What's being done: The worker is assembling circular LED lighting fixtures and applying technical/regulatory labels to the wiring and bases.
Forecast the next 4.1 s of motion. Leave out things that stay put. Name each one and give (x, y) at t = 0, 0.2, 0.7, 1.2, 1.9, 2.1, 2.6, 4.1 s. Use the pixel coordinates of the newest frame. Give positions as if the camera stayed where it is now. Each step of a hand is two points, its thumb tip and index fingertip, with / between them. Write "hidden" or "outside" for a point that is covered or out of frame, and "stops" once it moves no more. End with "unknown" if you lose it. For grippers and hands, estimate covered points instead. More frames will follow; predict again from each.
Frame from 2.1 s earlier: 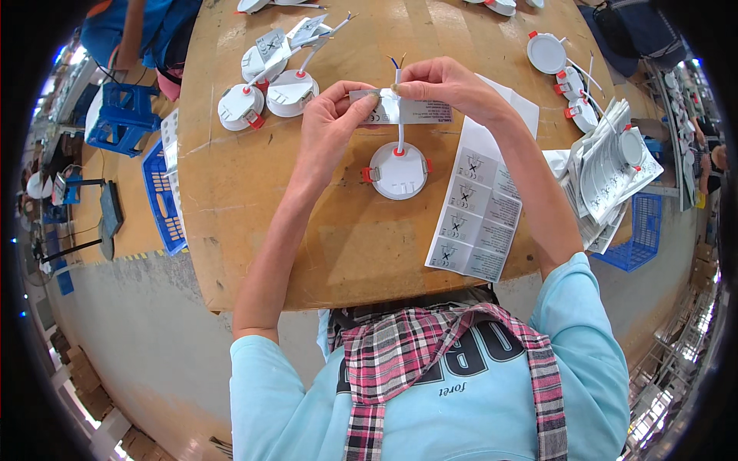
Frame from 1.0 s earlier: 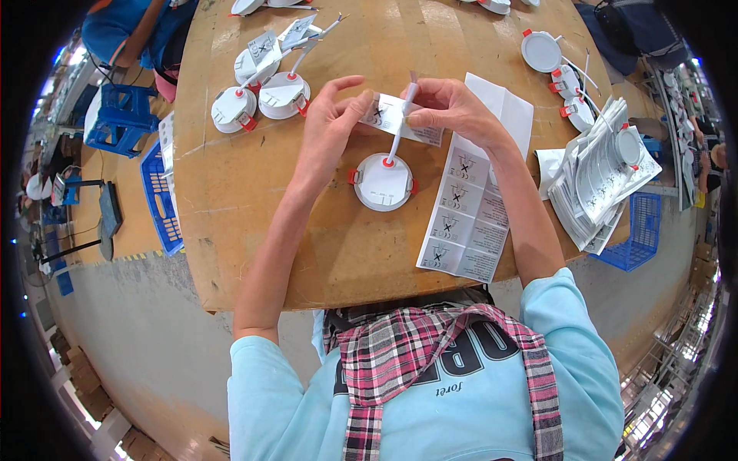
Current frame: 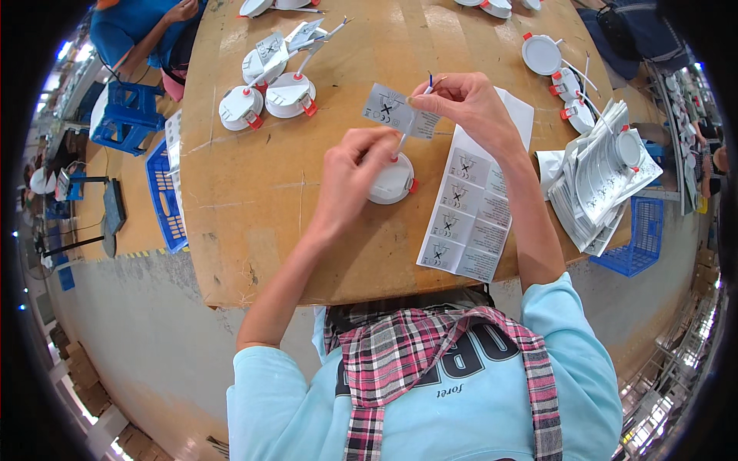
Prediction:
silver printed regulatory label: (401, 113) (396, 115) (395, 117) (402, 111) (405, 111) (404, 110) (404, 112) (386, 111)
left hand: (388, 145)/(390, 138) (367, 106)/(380, 92) (399, 108)/(422, 93) (384, 102)/(393, 93) (388, 97)/(394, 101) (388, 96)/(395, 100) (385, 95)/(396, 100) (392, 155)/(394, 143)
right hand: (415, 99)/(417, 103) (413, 102)/(413, 106) (413, 110)/(419, 114) (419, 109)/(425, 110) (423, 108)/(426, 108) (420, 108)/(424, 110) (419, 107)/(423, 111) (405, 113)/(408, 106)

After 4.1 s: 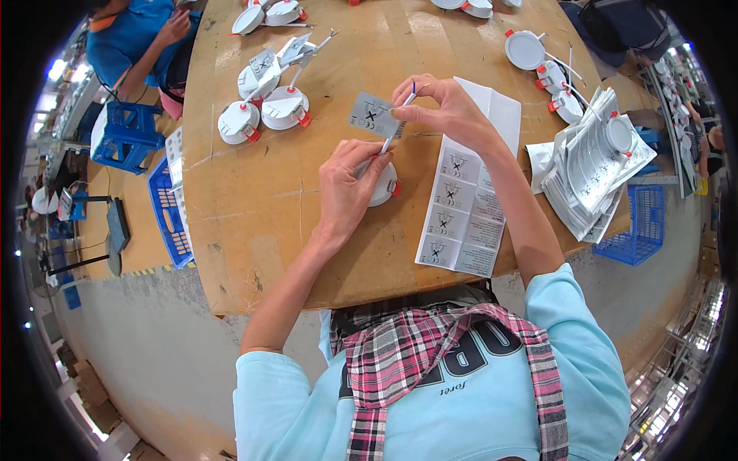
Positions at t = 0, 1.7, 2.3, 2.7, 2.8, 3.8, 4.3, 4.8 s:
silver printed regulatory label: (377, 116) (380, 172) (386, 144) (391, 127) (391, 122) (396, 115) stops
left hand: (386, 158)/(387, 147) (373, 82)/(364, 89) (373, 137)/(364, 143) (375, 118)/(372, 126) (376, 115)/(372, 122) (381, 101)/(380, 107) (383, 104)/(381, 105) (386, 112)/(380, 107)
right hand: (395, 117)/(398, 111) (394, 166)/(397, 151) (412, 130)/(412, 96) (414, 123)/(414, 122) (413, 119)/(412, 117) (416, 112)/(419, 100) stops

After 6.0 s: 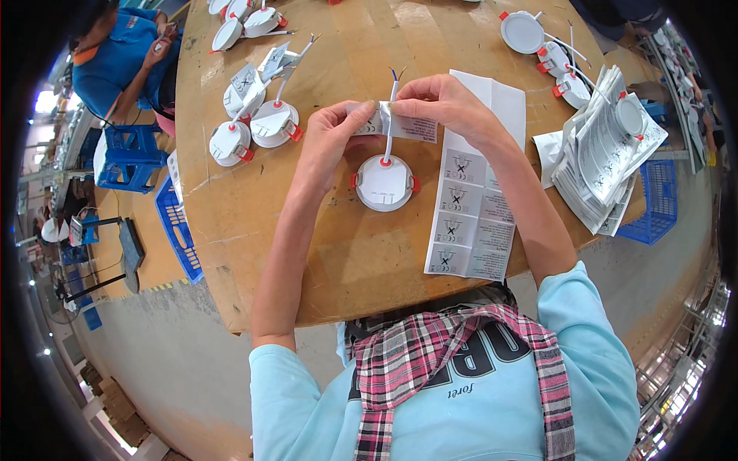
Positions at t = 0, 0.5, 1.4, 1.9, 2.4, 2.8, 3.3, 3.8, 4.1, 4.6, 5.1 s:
silver printed regulatory label: (392, 121) (379, 113) (382, 138) (387, 121) (385, 109) (386, 107) (387, 108) (388, 109) (391, 104) (383, 127) (383, 110)
round white LED downlight with red clips and cable: (384, 183) (358, 171) (385, 175) (385, 175) (385, 175) (385, 175) (386, 175) (386, 177) (377, 169) (378, 176) (378, 176)
left hand: (367, 104)/(377, 110) (346, 68)/(349, 75) (357, 54)/(360, 73) (372, 112)/(369, 115) (373, 95)/(369, 104) (372, 94)/(370, 102) (375, 100)/(372, 100) (366, 77)/(369, 96) (382, 60)/(371, 79) (361, 59)/(364, 71) (373, 99)/(369, 101)
right hand: (395, 109)/(393, 111) (397, 114)/(388, 106) (399, 133)/(401, 123) (405, 112)/(400, 106) (402, 97)/(396, 88) (402, 96)/(396, 95) (404, 96)/(396, 94) (403, 101)/(400, 101) (403, 98)/(402, 100) (400, 118)/(399, 117) (399, 108)/(394, 93)

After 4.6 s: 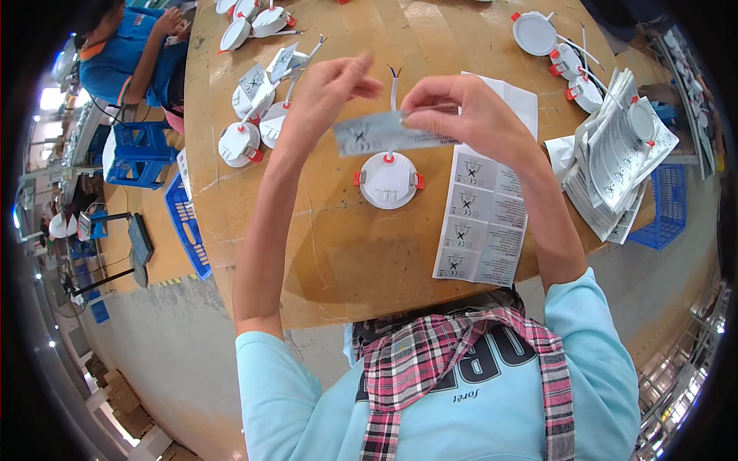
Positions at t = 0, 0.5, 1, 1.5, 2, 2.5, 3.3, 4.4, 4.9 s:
silver printed regulatory label: (394, 131) (395, 113) (399, 112) (400, 112) (398, 112) (397, 110) (402, 112) (394, 110) (391, 109)
left hand: (372, 60)/(375, 72) (385, 101)/(381, 104) (384, 96)/(385, 104) (387, 97)/(386, 103) (385, 96)/(385, 102) (388, 108)/(383, 102) (396, 109)/(390, 104) (405, 123)/(401, 136) (401, 129)/(400, 138)
right hand: (412, 122)/(411, 121) (410, 111)/(406, 96) (416, 106)/(412, 90) (416, 107)/(410, 95) (416, 104)/(409, 95) (416, 107)/(409, 98) (418, 92)/(416, 93) (406, 98)/(412, 107) (403, 103)/(411, 111)

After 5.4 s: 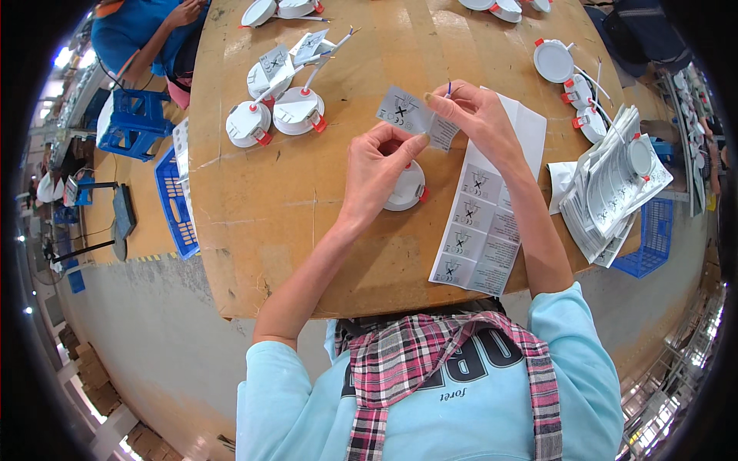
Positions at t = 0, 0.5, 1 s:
silver printed regulatory label: (416, 118) (417, 132) (408, 130)
left hand: (423, 139)/(415, 149) (410, 112)/(424, 102) (419, 122)/(434, 110)
right hand: (431, 102)/(436, 113) (433, 125)/(432, 125) (434, 130)/(439, 126)

